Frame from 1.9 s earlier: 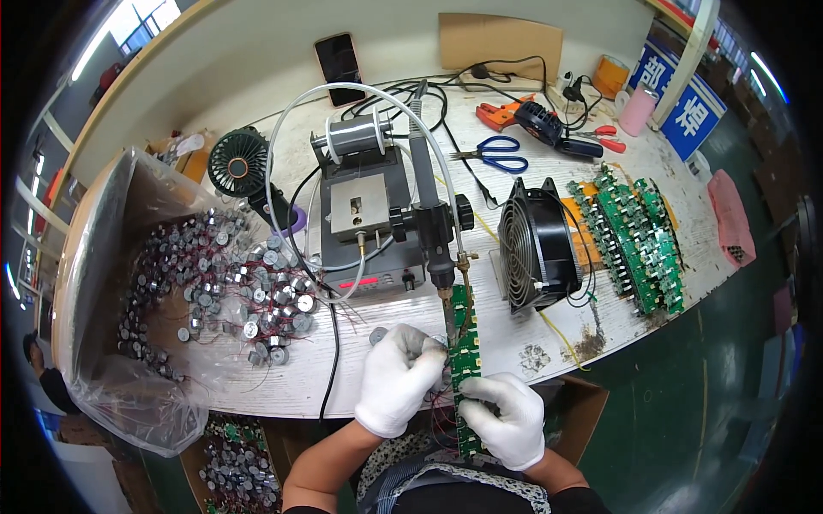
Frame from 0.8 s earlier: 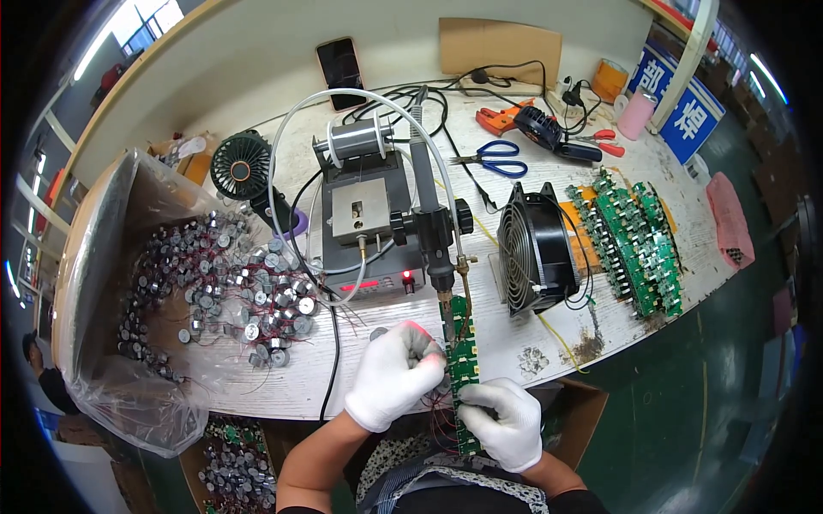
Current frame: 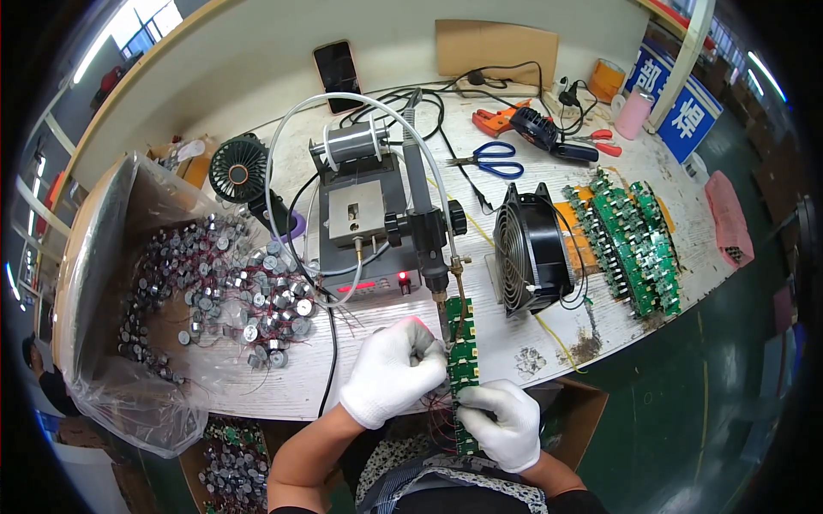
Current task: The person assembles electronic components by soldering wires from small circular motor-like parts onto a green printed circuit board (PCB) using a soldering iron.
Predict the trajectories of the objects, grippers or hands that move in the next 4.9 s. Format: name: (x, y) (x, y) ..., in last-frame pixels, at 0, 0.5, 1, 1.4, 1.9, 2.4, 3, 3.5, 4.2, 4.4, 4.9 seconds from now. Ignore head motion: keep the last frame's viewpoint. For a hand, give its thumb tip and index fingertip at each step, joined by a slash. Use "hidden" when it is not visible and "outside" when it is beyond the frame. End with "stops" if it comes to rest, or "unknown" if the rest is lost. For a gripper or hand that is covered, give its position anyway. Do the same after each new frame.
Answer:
long green circuit board strip: (463, 377) (444, 379) (440, 391) (438, 392) (455, 375) (455, 377) (451, 381) (447, 378) (460, 377) (452, 381) (456, 396)
small round silver motor with wires: hidden hidden hidden hidden (282, 305) (297, 294) (342, 339) (385, 378) (383, 371) (384, 366) hidden
left hand: (438, 355)/(428, 355) (414, 362)/(405, 358) (405, 369)/(401, 370) (410, 370)/(407, 381) (283, 321)/(277, 316) (297, 306)/(293, 298) (392, 395)/(397, 382) (430, 410)/(432, 396) (428, 400)/(421, 394) (427, 400)/(419, 393) (427, 364)/(423, 369)
right hand: (461, 412)/(466, 395) (447, 419)/(448, 402) (447, 423)/(445, 406) (452, 418)/(447, 405) (468, 401)/(464, 389) (469, 403)/(464, 391) (461, 408)/(457, 393) (453, 411)/(454, 396) (460, 411)/(459, 391) (456, 413)/(455, 394) (459, 429)/(459, 414)

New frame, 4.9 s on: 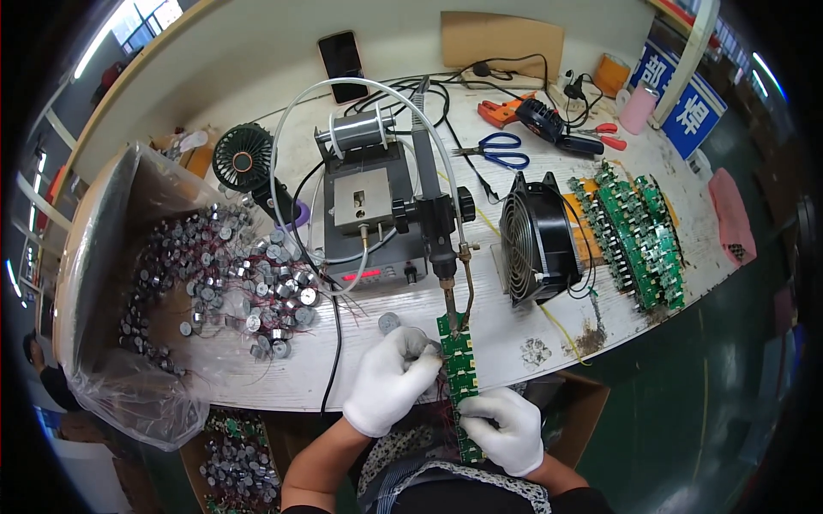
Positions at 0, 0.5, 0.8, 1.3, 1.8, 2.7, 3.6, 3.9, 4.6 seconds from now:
left hand: (434, 354)/(430, 359) (437, 347)/(432, 346) (440, 342)/(435, 342) (441, 344)/(435, 344) (429, 349)/(419, 354) (429, 346)/(421, 350) (438, 346)/(431, 342) stops
right hand: (465, 420)/(465, 405) (466, 415)/(467, 400) (469, 412)/(472, 399) (469, 412)/(471, 400) (458, 418)/(453, 398) (468, 335)/(470, 317) (461, 378)/(475, 324) stops

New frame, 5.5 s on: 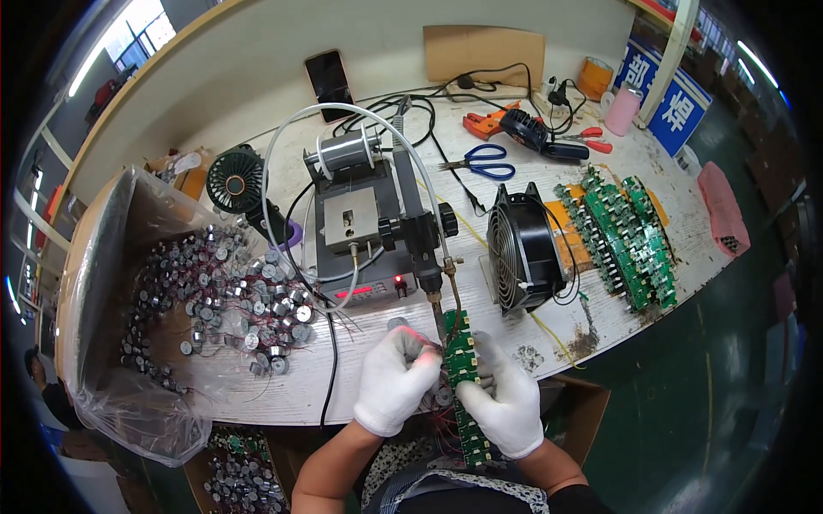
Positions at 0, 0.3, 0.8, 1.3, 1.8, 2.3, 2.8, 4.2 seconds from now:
left hand: (434, 352)/(429, 356) (431, 353)/(424, 361) (432, 350)/(427, 359) (430, 358)/(426, 357) (432, 358)/(427, 362) (435, 359)/(428, 362) (434, 359)/(431, 362) (329, 329)/(324, 324)

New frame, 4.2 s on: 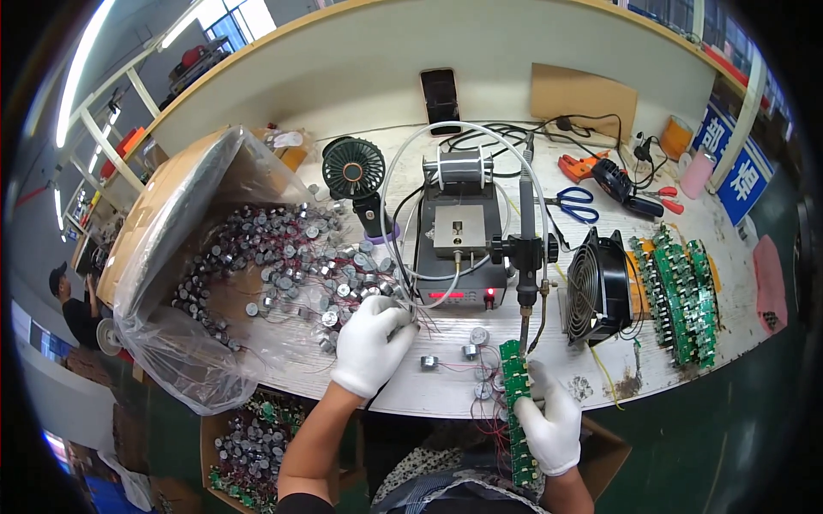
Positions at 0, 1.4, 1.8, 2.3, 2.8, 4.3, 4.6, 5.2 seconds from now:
small round silver motor with wires: (400, 306) (449, 362) (452, 363) hidden hidden hidden hidden hidden
left hand: (408, 324)/(404, 319) (490, 398)/(486, 390) (495, 394)/(488, 389) (491, 379)/(485, 376) (497, 373)/(490, 383) (499, 357)/(492, 364) (500, 359)/(494, 364) (498, 369)/(488, 371)
right hand: (520, 402)/(531, 369) (519, 412)/(523, 381) (517, 414)/(516, 387) (521, 418)/(522, 394) (522, 424)/(524, 401) (527, 411)/(530, 389) (527, 412)/(529, 392) (523, 419)/(525, 400)

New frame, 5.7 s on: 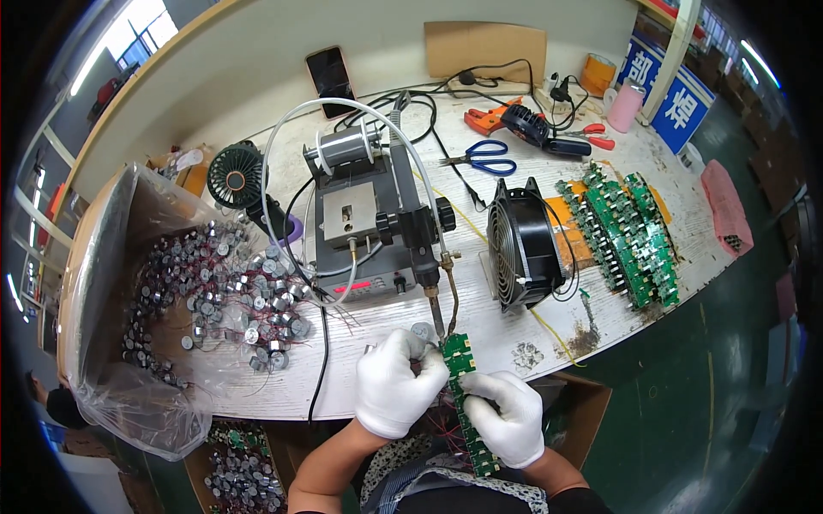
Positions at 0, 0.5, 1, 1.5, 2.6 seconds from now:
long green circuit board strip: (468, 403) (471, 402) (470, 402) (470, 402) (472, 433)
small round silver motor with wires: (422, 333) (422, 333) (422, 333) (422, 333) (427, 365)
left hand: (431, 351)/(419, 356) (434, 351)/(425, 358) (432, 352)/(424, 355) (434, 353)/(424, 355) (430, 393)/(426, 397)
right hand: (471, 399)/(466, 379) (473, 401)/(470, 385) (472, 398)/(468, 380) (475, 401)/(471, 384) (475, 432)/(469, 418)

